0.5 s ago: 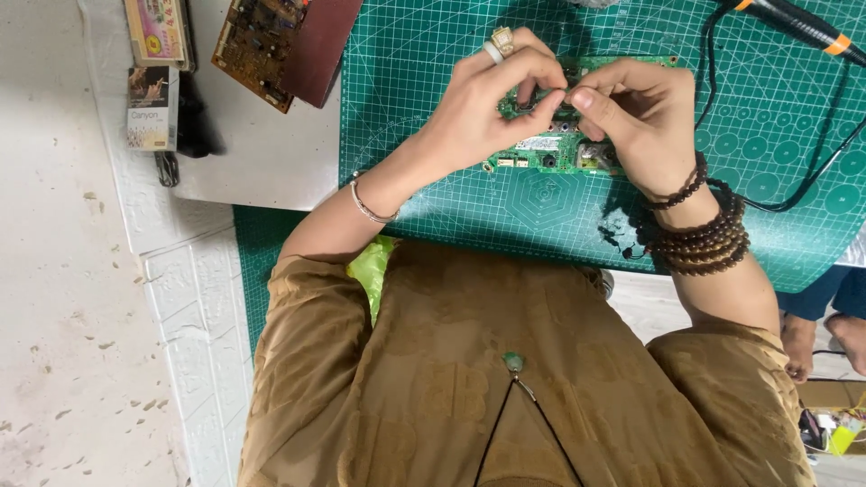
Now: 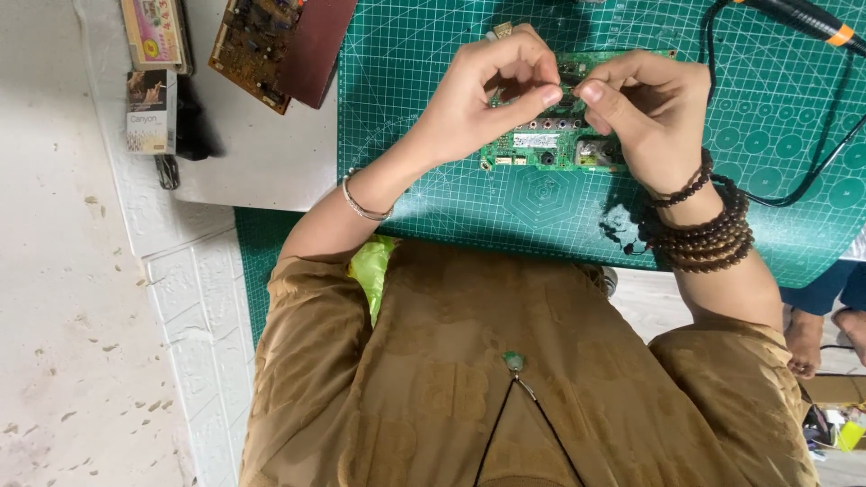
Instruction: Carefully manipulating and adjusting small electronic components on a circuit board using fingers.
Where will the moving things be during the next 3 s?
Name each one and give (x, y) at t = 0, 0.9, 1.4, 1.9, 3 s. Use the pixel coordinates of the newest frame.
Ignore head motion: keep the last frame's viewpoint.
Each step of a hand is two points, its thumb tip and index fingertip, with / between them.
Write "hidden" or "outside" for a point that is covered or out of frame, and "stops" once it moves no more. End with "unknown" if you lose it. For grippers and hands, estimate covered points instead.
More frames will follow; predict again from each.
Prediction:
left hand: (559, 91)/(551, 90) (559, 87)/(569, 78) (557, 86)/(556, 80) (555, 88)/(558, 80) (553, 78)/(562, 63)

